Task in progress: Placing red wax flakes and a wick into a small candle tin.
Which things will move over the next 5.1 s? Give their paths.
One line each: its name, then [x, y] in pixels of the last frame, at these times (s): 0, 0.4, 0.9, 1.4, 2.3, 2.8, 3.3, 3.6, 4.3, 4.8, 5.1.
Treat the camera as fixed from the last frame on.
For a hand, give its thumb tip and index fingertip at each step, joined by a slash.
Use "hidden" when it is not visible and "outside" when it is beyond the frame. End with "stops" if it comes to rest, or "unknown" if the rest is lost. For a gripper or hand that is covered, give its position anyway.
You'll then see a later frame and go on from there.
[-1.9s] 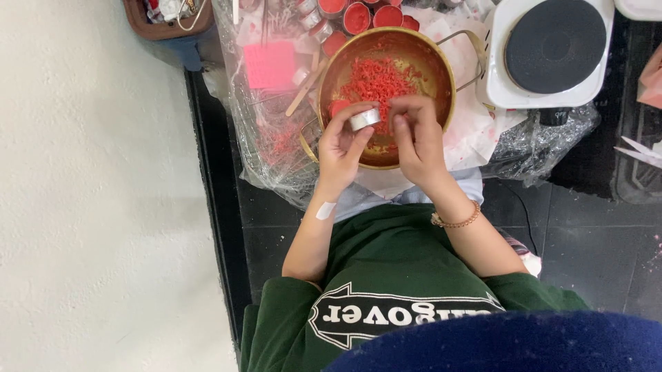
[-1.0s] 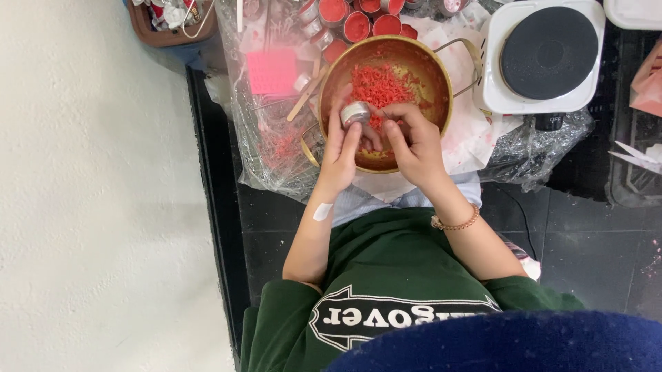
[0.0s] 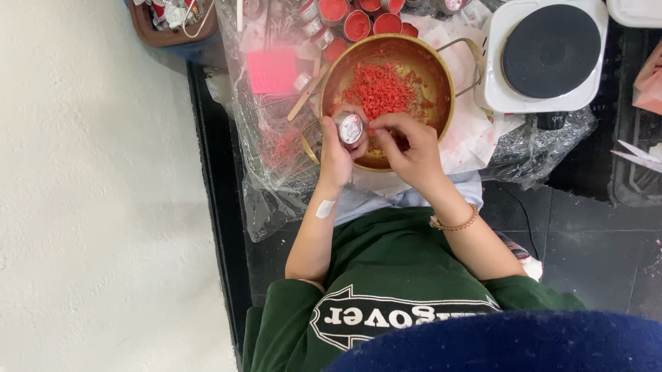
small silver candle tin with red wax: [350, 128] [347, 131] [356, 134] [360, 135] [356, 136] [354, 137] [357, 138] stops
left hand: [322, 115]/[361, 122] [320, 116]/[361, 117] [335, 119]/[371, 120] [347, 115]/[380, 122] [340, 115]/[361, 123] [333, 114]/[360, 125] [339, 118]/[362, 123] [338, 120]/[361, 127] [333, 123]/[358, 126] [338, 120]/[363, 127] [341, 122]/[365, 129]

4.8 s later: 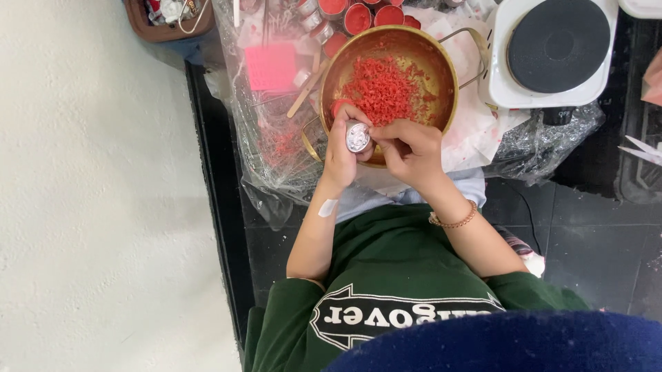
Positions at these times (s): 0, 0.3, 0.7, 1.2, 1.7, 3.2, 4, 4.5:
left hand: [338, 117]/[364, 123] [341, 119]/[366, 126] [339, 119]/[364, 128] [345, 119]/[369, 129] [344, 117]/[368, 127] [335, 112]/[362, 121] [339, 114]/[362, 124] [357, 116]/[373, 130]

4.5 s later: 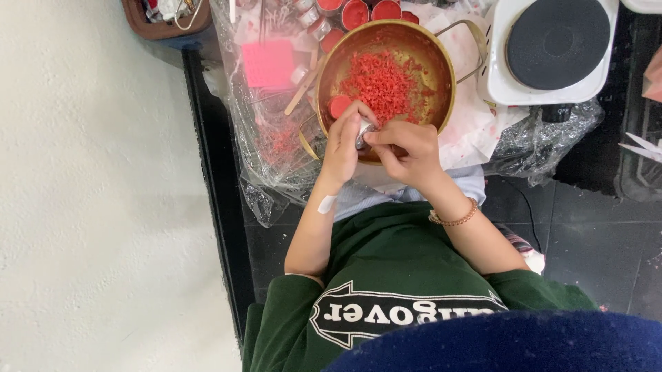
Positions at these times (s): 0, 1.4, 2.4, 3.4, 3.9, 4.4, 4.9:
small silver candle tin with red wax: [364, 133] [357, 106] [371, 105] [371, 114] [373, 118] [372, 117] [375, 112]
left hand: [355, 114]/[371, 128] [353, 109]/[359, 87] [377, 123]/[361, 88] [380, 129]/[365, 101] [381, 135]/[375, 95] [385, 133]/[372, 95] [384, 131]/[368, 100]
right hand: [373, 139]/[371, 138] [374, 128]/[371, 112] [394, 108]/[394, 97] [394, 121]/[391, 116] [395, 130]/[393, 125] [392, 127]/[392, 121] [393, 126]/[392, 119]

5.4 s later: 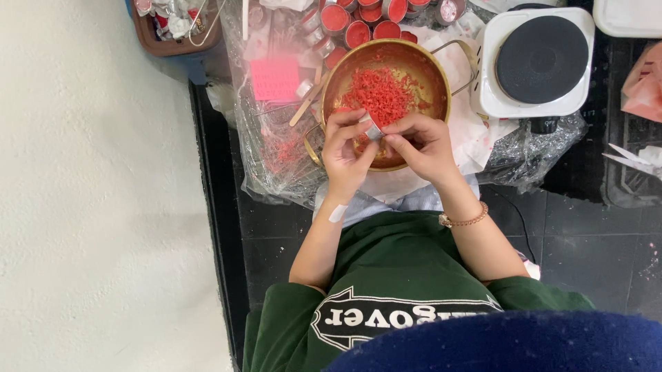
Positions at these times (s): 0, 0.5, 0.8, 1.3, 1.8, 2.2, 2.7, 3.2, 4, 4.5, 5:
small silver candle tin with red wax: [371, 127] [368, 113] [358, 109] [356, 120] [349, 122] [351, 125] [353, 131] [342, 116] [351, 115] [352, 116] [359, 116]
left hand: [377, 143]/[369, 126] [364, 124]/[360, 95] [359, 126]/[346, 96] [371, 133]/[346, 111] [366, 132]/[335, 117] [365, 132]/[337, 120] [364, 133]/[345, 120] [346, 119]/[329, 93] [357, 113]/[348, 99] [358, 115]/[348, 100] [364, 114]/[356, 102]
right hand: [389, 138]/[389, 133] [412, 116]/[409, 103] [387, 127]/[388, 119] [391, 130]/[390, 124] [386, 133]/[383, 127] [386, 136]/[382, 131] [382, 133]/[378, 128] [388, 129]/[383, 122] [381, 127]/[375, 118] [381, 127]/[376, 119] [386, 124]/[381, 117]

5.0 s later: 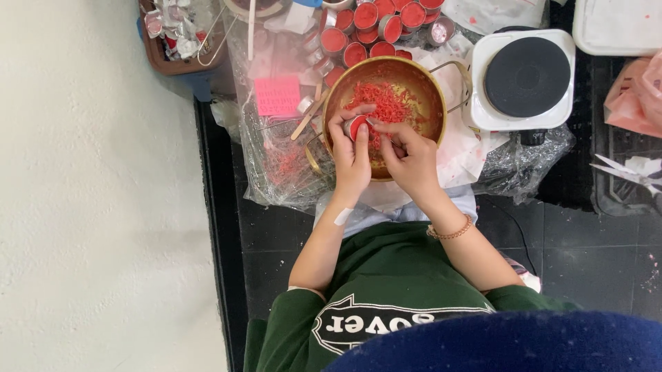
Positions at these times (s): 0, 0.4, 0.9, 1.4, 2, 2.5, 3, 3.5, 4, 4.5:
left hand: [364, 126]/[356, 115] [368, 127]/[360, 115] [366, 136]/[359, 126] [363, 130]/[356, 109] [363, 132]/[360, 116] [364, 136]/[367, 125] [360, 129]/[358, 113] [363, 131]/[366, 121] [362, 130]/[371, 119] [356, 126]/[355, 108]

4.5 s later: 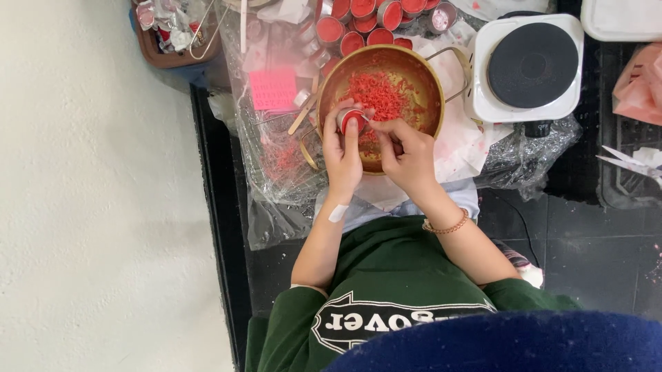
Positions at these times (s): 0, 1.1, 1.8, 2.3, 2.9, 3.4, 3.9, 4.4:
small silver candle tin with red wax: [351, 121] [359, 122] [357, 125] [361, 135] [348, 124] [352, 127] [353, 131] [350, 136]
left hand: [353, 121]/[351, 102] [364, 120]/[363, 105] [356, 124]/[362, 109] [363, 130]/[368, 124] [352, 124]/[350, 107] [356, 125]/[354, 111] [356, 128]/[360, 118] [352, 131]/[361, 126]

